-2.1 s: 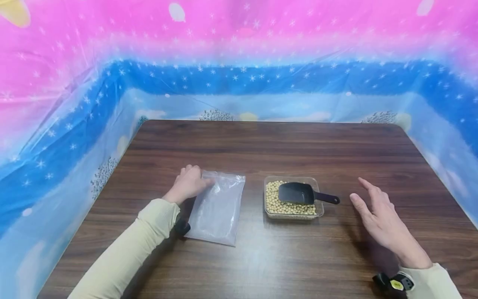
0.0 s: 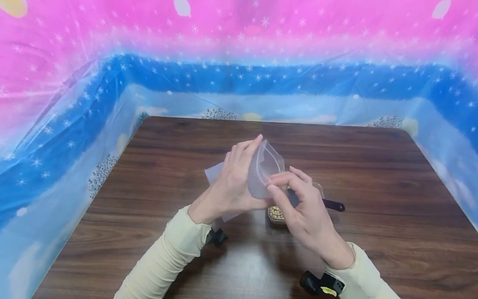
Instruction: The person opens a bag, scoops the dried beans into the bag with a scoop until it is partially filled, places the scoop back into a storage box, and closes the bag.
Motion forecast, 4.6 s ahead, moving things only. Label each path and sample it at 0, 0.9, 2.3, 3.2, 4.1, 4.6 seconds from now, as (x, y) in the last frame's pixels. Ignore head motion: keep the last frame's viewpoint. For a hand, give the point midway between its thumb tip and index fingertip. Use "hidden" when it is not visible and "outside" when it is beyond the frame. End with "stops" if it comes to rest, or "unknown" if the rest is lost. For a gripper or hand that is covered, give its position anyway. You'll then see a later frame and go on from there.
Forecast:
clear plastic zip bag: (256, 176) (249, 185) (248, 187) stops
black plastic scoop: (314, 201) (314, 201) (327, 201) (314, 205) (310, 170) (295, 167)
left hand: (263, 171) (258, 172) (254, 174) (255, 173) stops
right hand: (263, 186) (335, 170) (351, 185) (338, 199) (343, 168) (334, 159)

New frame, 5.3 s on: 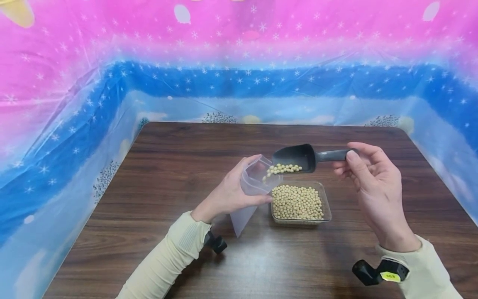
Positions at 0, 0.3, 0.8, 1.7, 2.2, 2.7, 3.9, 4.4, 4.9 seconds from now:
black plastic scoop: (300, 159) (299, 159) (325, 170) (320, 202) (318, 203) (319, 197) (311, 157) (301, 157) (301, 157)
right hand: (338, 151) (337, 152) (354, 157) (341, 190) (339, 192) (342, 189) (350, 154) (339, 150) (340, 147)

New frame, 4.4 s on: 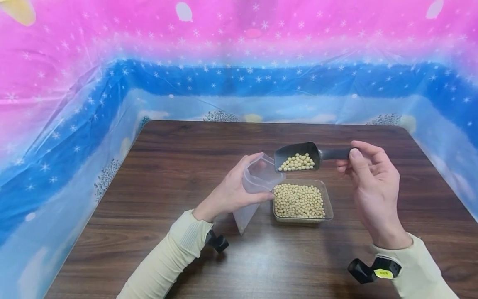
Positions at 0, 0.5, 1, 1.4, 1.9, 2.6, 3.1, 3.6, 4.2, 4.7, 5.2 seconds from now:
black plastic scoop: (303, 156) (303, 156) (303, 155) (302, 158) (328, 186) (321, 200) (316, 201) (320, 197) (334, 176) (317, 162) (302, 160)
right hand: (342, 149) (343, 146) (343, 145) (345, 146) (349, 163) (344, 186) (336, 193) (344, 190) (360, 176) (353, 160) (340, 153)

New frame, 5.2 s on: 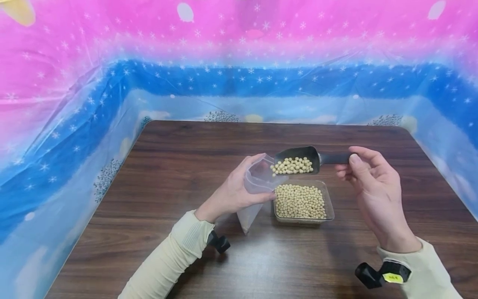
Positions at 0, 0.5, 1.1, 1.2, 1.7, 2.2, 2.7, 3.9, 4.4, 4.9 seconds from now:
black plastic scoop: (302, 160) (302, 160) (303, 161) (308, 160) (331, 188) (324, 199) (317, 200) (326, 164) (310, 151) (300, 156)
right hand: (341, 154) (340, 152) (343, 151) (350, 151) (349, 172) (346, 186) (339, 192) (359, 162) (349, 146) (339, 148)

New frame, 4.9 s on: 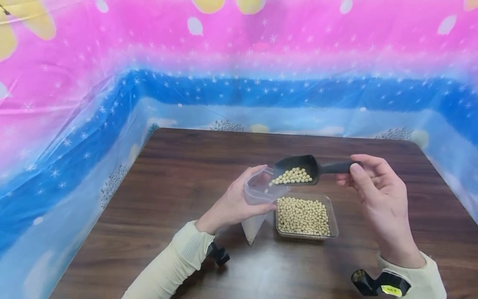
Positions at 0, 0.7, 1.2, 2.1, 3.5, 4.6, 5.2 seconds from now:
black plastic scoop: (302, 169) (315, 168) (330, 203) (319, 206) (303, 169) (330, 188) (320, 208)
right hand: (342, 162) (356, 162) (343, 180) (334, 186) (341, 165) (350, 165) (334, 187)

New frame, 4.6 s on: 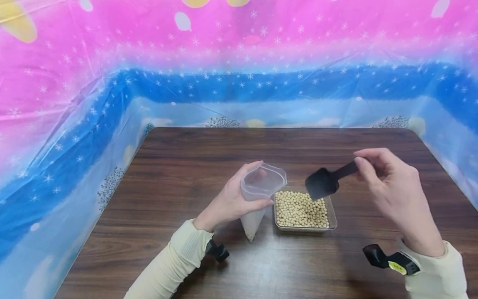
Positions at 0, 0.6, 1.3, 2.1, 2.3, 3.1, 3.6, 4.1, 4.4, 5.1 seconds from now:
black plastic scoop: (326, 181) (318, 201) (318, 192) (307, 158) (298, 162) (293, 170) (327, 189) (316, 197) (314, 199) (326, 179)
right hand: (346, 157) (331, 180) (336, 173) (341, 152) (335, 156) (335, 161) (341, 166) (328, 178) (327, 178) (343, 166)

